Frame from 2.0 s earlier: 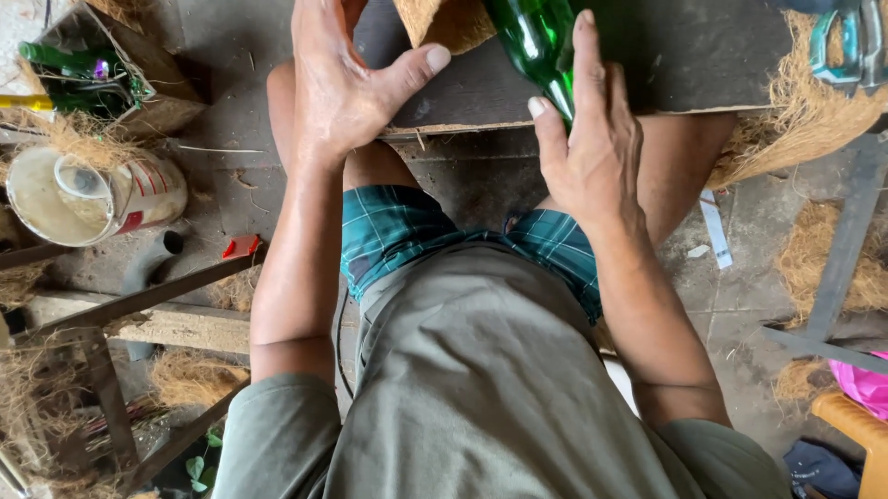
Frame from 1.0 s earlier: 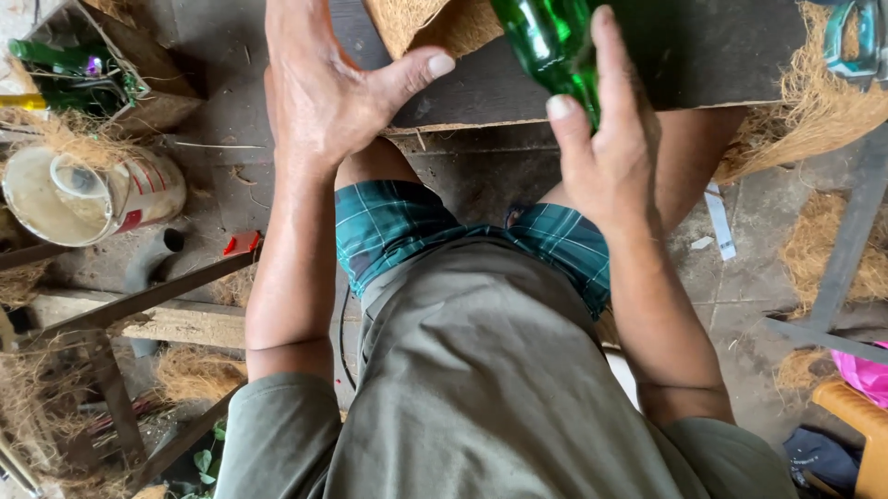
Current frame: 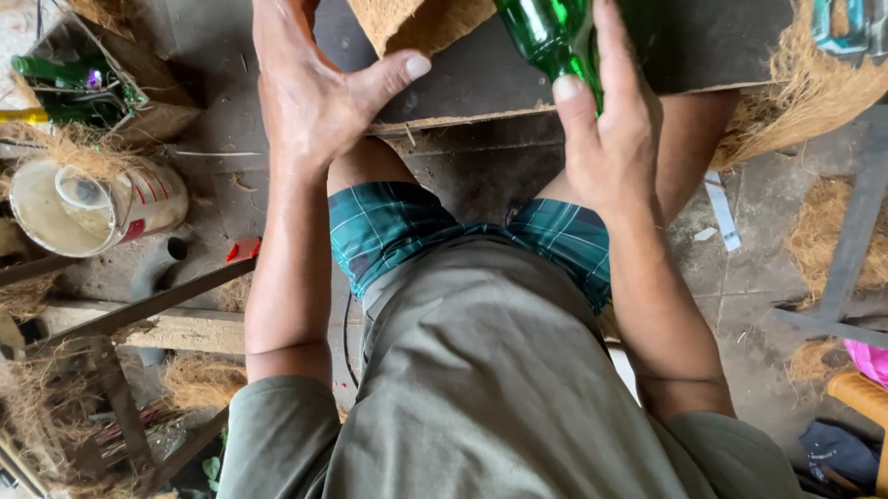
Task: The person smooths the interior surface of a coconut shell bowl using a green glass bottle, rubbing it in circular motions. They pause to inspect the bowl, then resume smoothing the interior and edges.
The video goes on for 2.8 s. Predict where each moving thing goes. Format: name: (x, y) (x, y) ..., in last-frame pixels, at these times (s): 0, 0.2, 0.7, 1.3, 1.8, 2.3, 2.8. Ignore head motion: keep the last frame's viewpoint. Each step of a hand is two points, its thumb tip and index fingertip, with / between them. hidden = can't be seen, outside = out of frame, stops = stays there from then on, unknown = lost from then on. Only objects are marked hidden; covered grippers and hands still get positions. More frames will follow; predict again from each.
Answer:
green glass bottle: (545, 22) (529, 22) (484, 43) (519, 21) (470, 35) (530, 22) (554, 37)
brown coconut fiber bowl: (410, 18) (413, 18) (409, 21) (407, 16) (374, 21) (412, 18) (407, 27)
right hand: (571, 82)/(608, 2) (548, 80)/(590, 5) (515, 124)/(497, 53) (529, 80)/(565, 3) (508, 123)/(497, 57) (541, 86)/(579, 10) (560, 105)/(619, 9)

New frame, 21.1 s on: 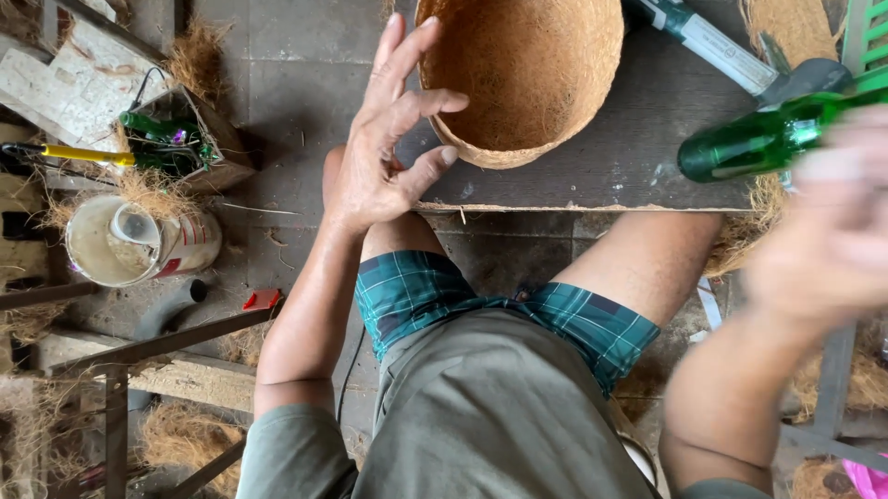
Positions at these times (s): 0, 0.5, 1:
brown coconut fiber bowl: (519, 69) (520, 63) (512, 42)
left hand: (455, 151)/(466, 108) (445, 132)/(412, 40) (422, 91)/(415, 49)

